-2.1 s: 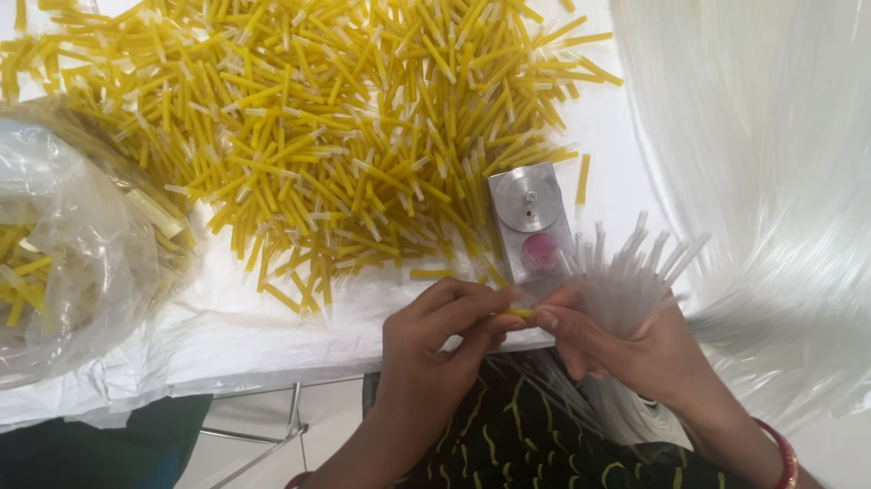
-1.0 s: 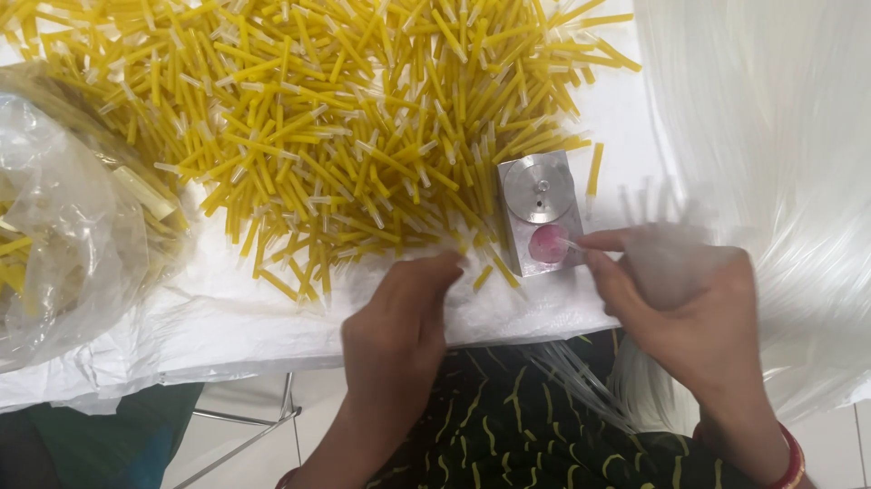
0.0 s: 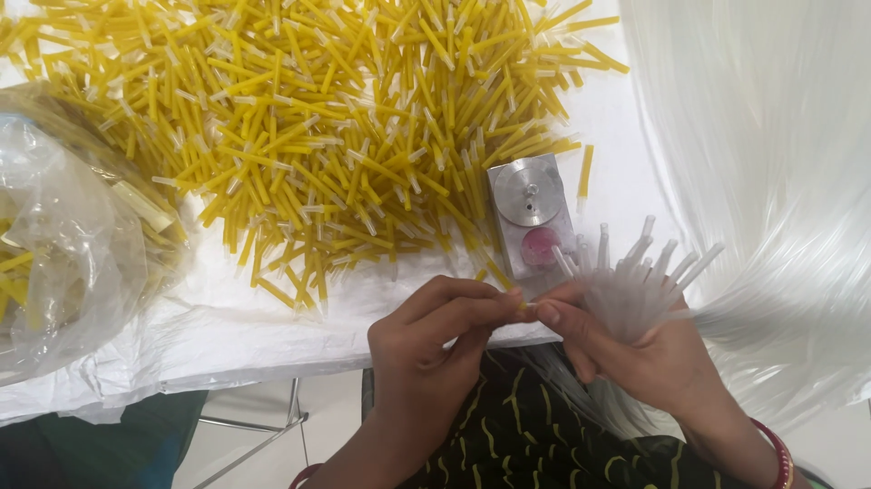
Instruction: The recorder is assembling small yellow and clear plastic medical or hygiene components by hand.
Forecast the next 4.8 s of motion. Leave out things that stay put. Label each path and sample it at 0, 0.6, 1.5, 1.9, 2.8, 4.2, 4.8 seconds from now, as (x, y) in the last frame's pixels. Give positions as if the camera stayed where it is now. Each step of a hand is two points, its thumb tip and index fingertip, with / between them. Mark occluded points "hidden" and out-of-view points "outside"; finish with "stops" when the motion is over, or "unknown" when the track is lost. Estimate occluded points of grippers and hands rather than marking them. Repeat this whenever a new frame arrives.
bundle of clear plastic tubes: (630, 296) (580, 360) (653, 257) (617, 252) (624, 307) (636, 296) (622, 327)
left hand: (502, 314)/(514, 299) (501, 347)/(511, 326) (473, 218)/(445, 218) (469, 219)/(452, 211) (514, 285)/(511, 265) (513, 323)/(532, 310) (486, 351)/(504, 331)
right hand: (547, 305)/(537, 311) (563, 379)/(532, 344) (594, 273)/(597, 261) (581, 271)/(584, 253) (549, 288)/(549, 271) (557, 315)/(542, 321) (568, 348)/(538, 350)

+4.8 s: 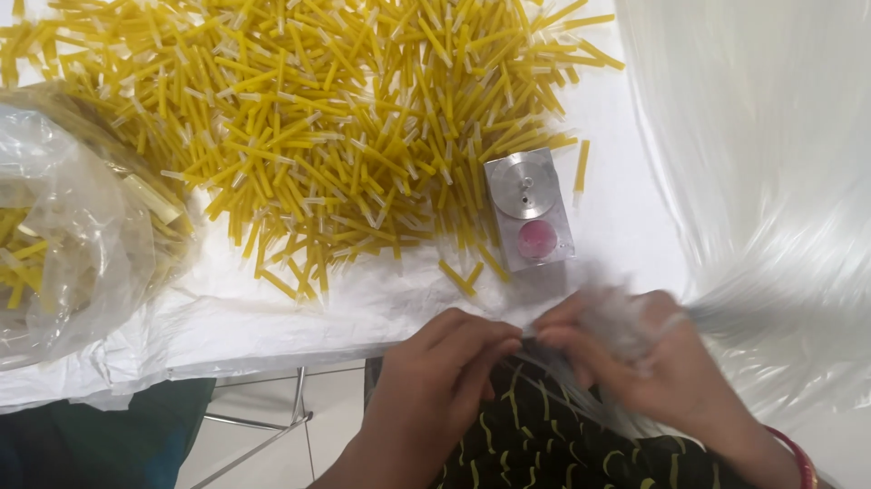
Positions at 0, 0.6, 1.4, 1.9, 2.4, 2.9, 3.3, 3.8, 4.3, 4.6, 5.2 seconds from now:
bundle of clear plastic tubes: (615, 323) (672, 291) (624, 302) (665, 299) (648, 298) (612, 306) (703, 274) (686, 263) (643, 256) (647, 261) (633, 336)
yellow sleeve with clear tip: hidden hidden (519, 306) (499, 384) hidden hidden hidden hidden hidden hidden hidden
left hand: (483, 346)/(500, 326) (474, 311)/(495, 273) (487, 312)/(506, 296) (476, 383)/(484, 362) (565, 384)/(573, 314) (549, 335)/(546, 322) (482, 238)/(449, 221) (487, 245)/(463, 218) (429, 295)/(427, 220) (424, 299)/(459, 258) (504, 304)/(508, 280)
right hand: (562, 344)/(533, 346) (586, 284)/(571, 269) (541, 309)/(526, 303) (593, 284)/(582, 285) (578, 353)/(587, 202) (561, 362)/(556, 262) (611, 283)/(617, 269) (611, 272)/(616, 259) (588, 264)/(585, 244) (589, 270)/(584, 254) (550, 305)/(553, 284)

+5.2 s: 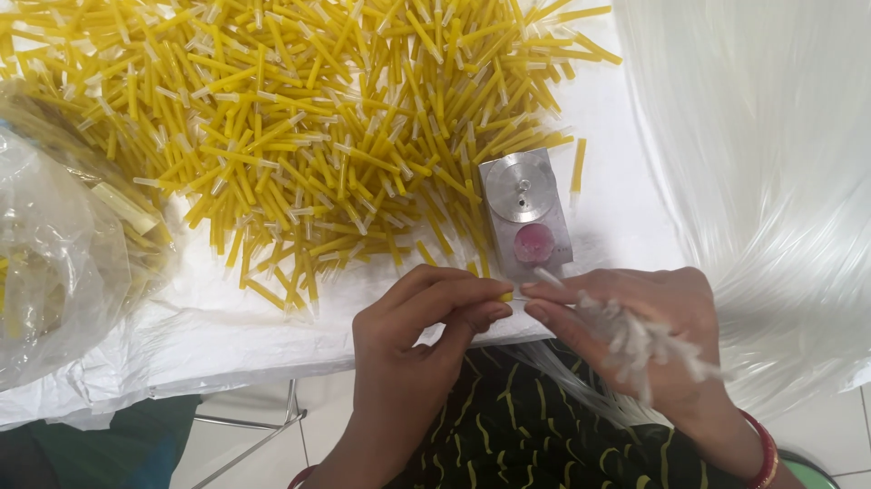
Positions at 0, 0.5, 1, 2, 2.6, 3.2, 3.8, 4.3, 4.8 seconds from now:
bundle of clear plastic tubes: (629, 337) (604, 296) (578, 364) (688, 278) (652, 318) (616, 300) (563, 349) (663, 263) (663, 319)
left hand: (496, 307)/(500, 283) (480, 315)/(495, 296) (498, 369)/(497, 319) (483, 316)/(491, 289) (496, 295)/(504, 276) (490, 307)/(505, 292) (524, 353)/(528, 332) (416, 273)/(428, 251) (496, 299)/(501, 280)
right hand: (544, 305)/(545, 284) (528, 312)/(521, 294) (564, 325)/(547, 309) (595, 263)/(582, 241) (555, 303)/(551, 282) (538, 306)/(525, 302) (540, 372)/(500, 294) (596, 263)/(599, 249) (563, 305)/(558, 283)

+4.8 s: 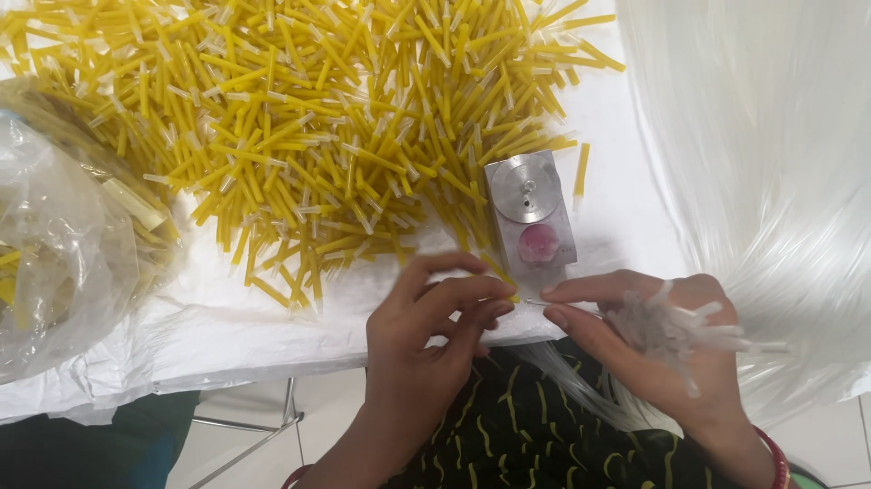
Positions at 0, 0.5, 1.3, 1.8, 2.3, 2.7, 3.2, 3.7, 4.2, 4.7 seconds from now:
bundle of clear plastic tubes: (664, 326) (668, 340) (629, 323) (619, 297) (565, 346) (679, 278) (667, 260) (671, 267) (611, 298) (643, 291)
yellow sleeve with clear tip: hidden hidden hidden hidden hidden hidden (494, 230) (511, 273) (524, 286) (536, 298)
left hand: (500, 304)/(504, 286) (513, 304)/(508, 290) (500, 313)/(520, 297) (497, 327)/(510, 314) (528, 342)/(528, 312) (500, 257)/(497, 248) (487, 238)/(484, 225) (502, 282)/(508, 262) (511, 301)/(520, 285) (515, 304)/(528, 287)
right hand: (566, 311)/(561, 290) (561, 307)/(561, 289) (544, 313)/(541, 296) (559, 297)/(542, 294) (545, 362)/(535, 333) (577, 303)/(571, 293) (591, 275)/(600, 276) (583, 281)/(584, 265) (550, 301)/(552, 282) (566, 303)/(549, 301)

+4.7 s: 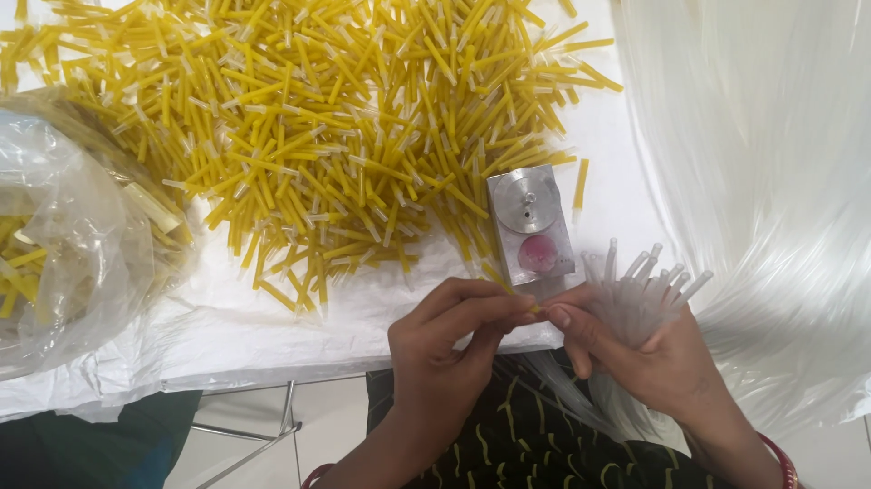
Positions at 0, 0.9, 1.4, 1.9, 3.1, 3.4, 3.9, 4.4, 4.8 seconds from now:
bundle of clear plastic tubes: (636, 304) (634, 336) (651, 274) (658, 274) (604, 319) (598, 341) (669, 297) (661, 346) (638, 354)
yellow sleeve with clear tip: hidden hidden hidden hidden hidden (506, 426) (521, 359) (524, 402) (497, 402)
left hand: (512, 314)/(524, 298) (508, 341)/(512, 330) (496, 312)/(507, 293) (435, 295)/(441, 252) (511, 330)/(520, 316) (502, 363)/(504, 345) (463, 248)/(444, 258) (508, 313)/(507, 288) (509, 323)/(509, 304)
right hand: (561, 315)/(546, 313) (560, 365)/(543, 333) (587, 286)/(591, 276) (583, 281)/(587, 272) (542, 327)/(531, 331) (582, 326)/(567, 315) (583, 303)/(582, 290) (565, 321)/(564, 301) (555, 337)/(548, 320)

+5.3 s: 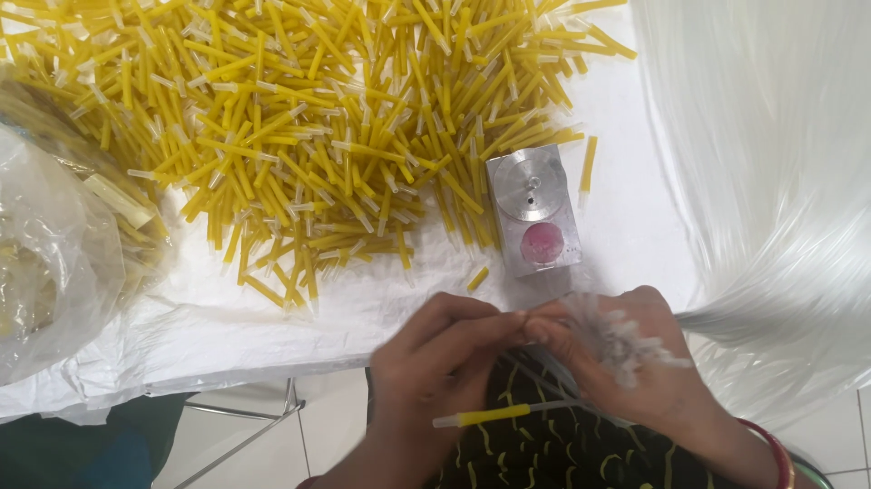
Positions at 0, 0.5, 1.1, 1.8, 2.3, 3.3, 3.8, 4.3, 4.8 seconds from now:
bundle of clear plastic tubes: (612, 340) (550, 380) (627, 264) (684, 314) (698, 311) (673, 320) (631, 290) (595, 365) (680, 278)
yellow sleeve with clear tip: hidden hidden hidden (499, 268) (508, 269) (528, 271) hidden hidden hidden
left hand: (503, 345)/(513, 327) (491, 368)/(508, 345) (442, 225)/(458, 202) (491, 273)/(485, 254) (443, 288)/(457, 248) (517, 285)/(522, 262) (507, 305)/(528, 288) (519, 349)/(516, 328) (479, 293)/(479, 274)
right hand: (545, 325)/(534, 327) (522, 395)/(489, 294) (584, 277)/(593, 256) (575, 293)/(570, 278) (577, 288)/(580, 272) (563, 281)/(565, 260) (551, 298)/(541, 295) (563, 378)/(539, 345) (580, 265)/(580, 247)

